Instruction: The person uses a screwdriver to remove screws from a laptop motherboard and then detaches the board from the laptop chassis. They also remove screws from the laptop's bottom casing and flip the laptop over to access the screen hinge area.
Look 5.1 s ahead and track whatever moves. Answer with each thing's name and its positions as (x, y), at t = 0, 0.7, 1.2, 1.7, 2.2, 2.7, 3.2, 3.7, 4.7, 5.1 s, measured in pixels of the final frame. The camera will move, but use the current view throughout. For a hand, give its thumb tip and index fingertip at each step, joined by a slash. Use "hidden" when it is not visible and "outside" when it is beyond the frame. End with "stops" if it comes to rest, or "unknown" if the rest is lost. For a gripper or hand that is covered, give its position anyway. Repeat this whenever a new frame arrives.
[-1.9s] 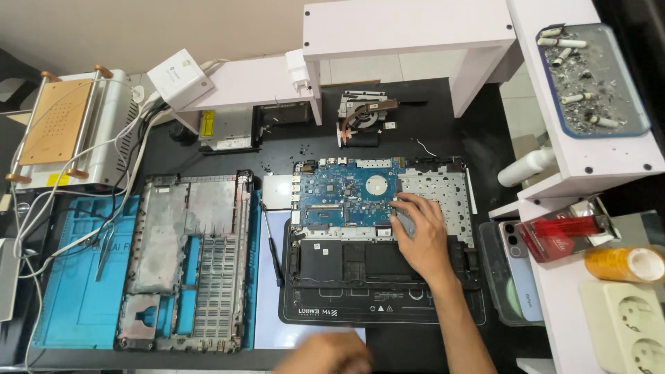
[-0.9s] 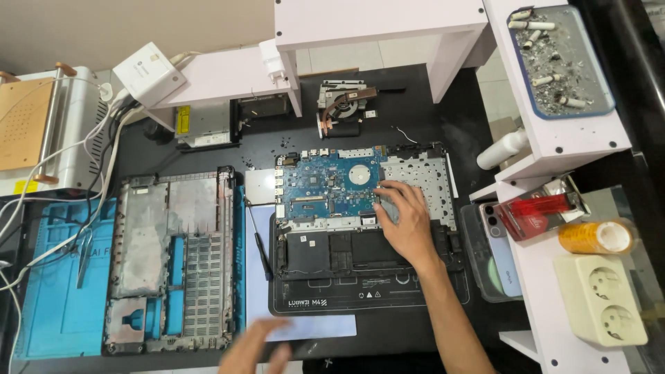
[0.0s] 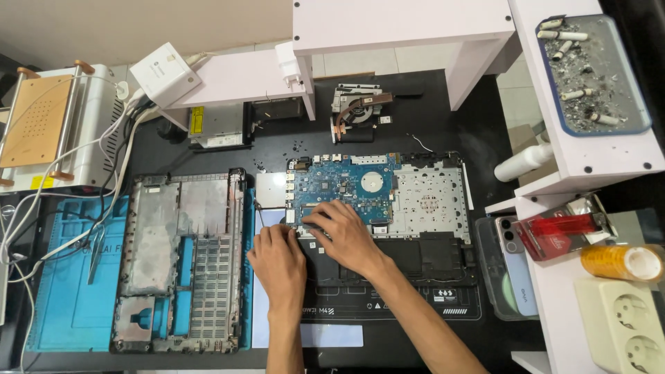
left hand: (291, 231)/(287, 232) (289, 233)/(286, 229) (290, 237)/(282, 218) (290, 237)/(281, 216) (291, 235)/(286, 214) (291, 235)/(291, 214) (292, 238)/(296, 212) (291, 245)/(300, 211) (294, 236)/(279, 208) (293, 236)/(277, 209)
right hand: (314, 234)/(307, 222) (319, 232)/(304, 221) (327, 237)/(301, 230) (328, 237)/(299, 230) (328, 236)/(299, 229) (326, 235)/(302, 228) (322, 231)/(307, 222) (323, 231)/(310, 216) (316, 231)/(306, 222) (316, 231)/(306, 222)

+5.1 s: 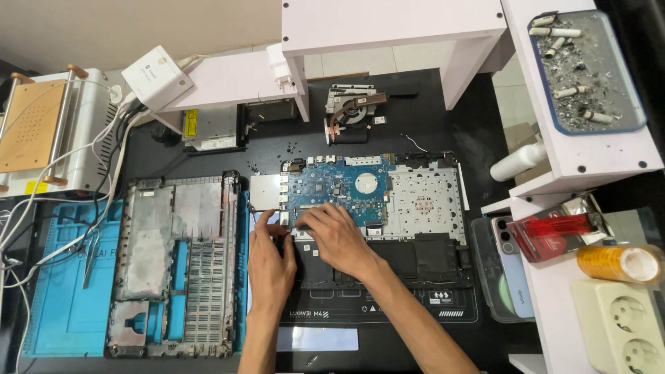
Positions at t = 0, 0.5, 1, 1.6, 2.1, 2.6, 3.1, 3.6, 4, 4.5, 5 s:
left hand: (287, 237)/(270, 210) (289, 238)/(275, 210) (294, 235)/(276, 215) (289, 232)/(274, 214) (290, 233)/(272, 214) (272, 249)/(261, 230) (288, 258)/(275, 241) (287, 257)/(268, 242) (283, 259)/(270, 245) (282, 260)/(278, 248) (285, 268)/(283, 256)
right hand: (310, 233)/(301, 224) (313, 232)/(302, 225) (310, 232)/(301, 224) (310, 231)/(301, 224) (311, 231)/(301, 224) (309, 232)/(299, 224) (308, 238)/(300, 229) (302, 254)/(299, 239) (302, 277)/(298, 256) (301, 270)/(298, 259) (312, 278)/(305, 272)

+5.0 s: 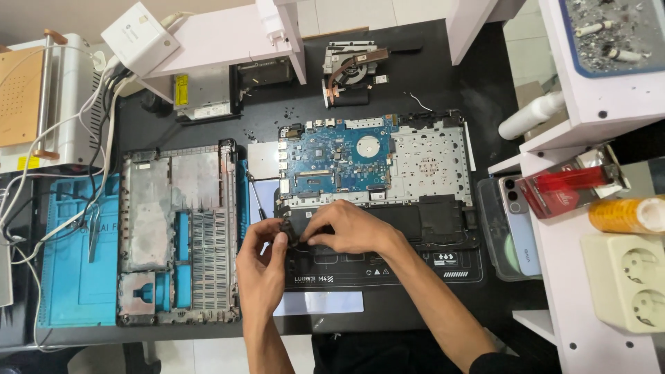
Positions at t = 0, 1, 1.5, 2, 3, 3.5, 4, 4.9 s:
black wired laptop speakers: (288, 231) (283, 234) (289, 229) (272, 256) (292, 248) (326, 242) (352, 229) (344, 72)
left hand: (284, 235)/(281, 224) (272, 238)/(266, 225) (274, 234)/(268, 224) (254, 256)/(250, 248) (274, 248)/(268, 241) (316, 245)/(311, 231) (349, 228)/(342, 212) (338, 77)/(331, 66)
right hand: (312, 245)/(305, 239) (393, 260)/(394, 254) (420, 254)/(418, 245) (431, 249)/(432, 240) (477, 224)/(499, 204) (474, 226)/(488, 209) (432, 217)/(434, 202) (391, 82)/(376, 60)

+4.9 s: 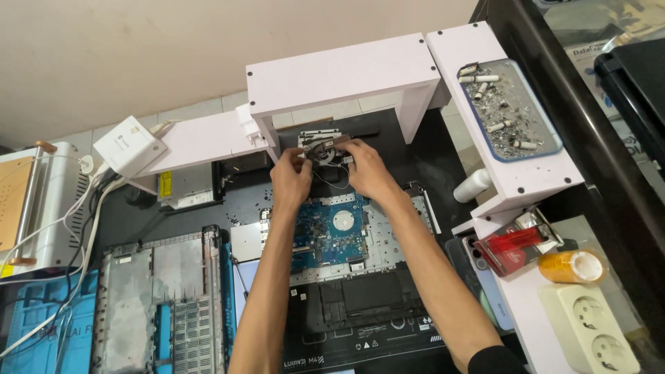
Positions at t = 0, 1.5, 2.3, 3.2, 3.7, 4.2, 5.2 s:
black wired laptop speakers: (312, 157) (326, 158) stops
left hand: (307, 160)/(300, 150) (264, 252)/(254, 240) (262, 250)/(253, 239) (267, 220)/(267, 215) (272, 226)/(274, 210) (273, 228)/(277, 204) (275, 226)/(277, 198)
right hand: (354, 162)/(338, 145) (375, 233)/(372, 212) (373, 241)/(371, 215) (366, 240)/(363, 218) stops

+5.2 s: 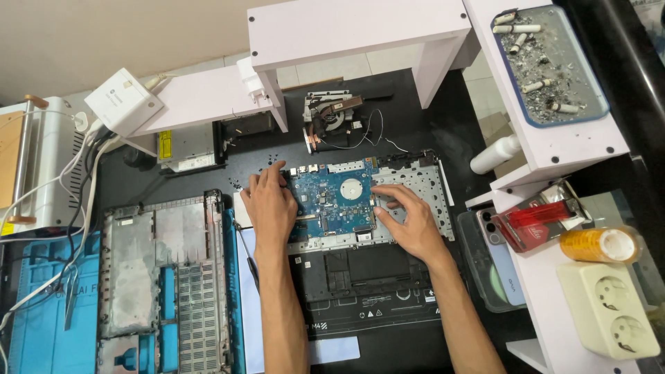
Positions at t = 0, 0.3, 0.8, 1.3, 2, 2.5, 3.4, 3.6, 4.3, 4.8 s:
left hand: (281, 193)/(282, 164) (280, 193)/(282, 165) (281, 192)/(282, 166) (278, 192)/(278, 165) (280, 191)/(280, 164) (278, 189)/(279, 166) (278, 183)/(278, 178) stops

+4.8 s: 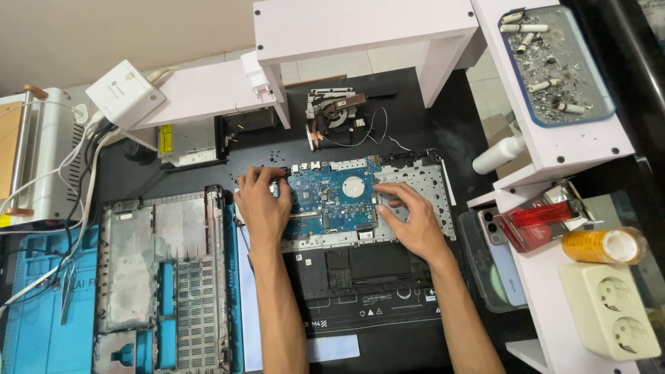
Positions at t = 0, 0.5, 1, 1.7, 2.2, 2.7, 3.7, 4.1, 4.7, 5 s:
blue laptop motherboard: (327, 198) (327, 198) (327, 198) (322, 200) (323, 202) (323, 209) (347, 175) (360, 126) (357, 107) (357, 106)
left hand: (282, 181)/(282, 176) (280, 179)/(281, 177) (275, 173)/(276, 170) (249, 191)/(252, 178) (249, 195)/(255, 183) (258, 193)/(253, 182) (272, 176)/(274, 165) stops
right hand: (379, 207)/(375, 187) (379, 207)/(375, 187) (379, 208)/(375, 187) (384, 213)/(382, 185) (394, 214)/(395, 181) (393, 215)/(392, 185) (398, 204)/(400, 171) (411, 148)/(414, 125) (400, 119)/(404, 105) (399, 123)/(402, 111)

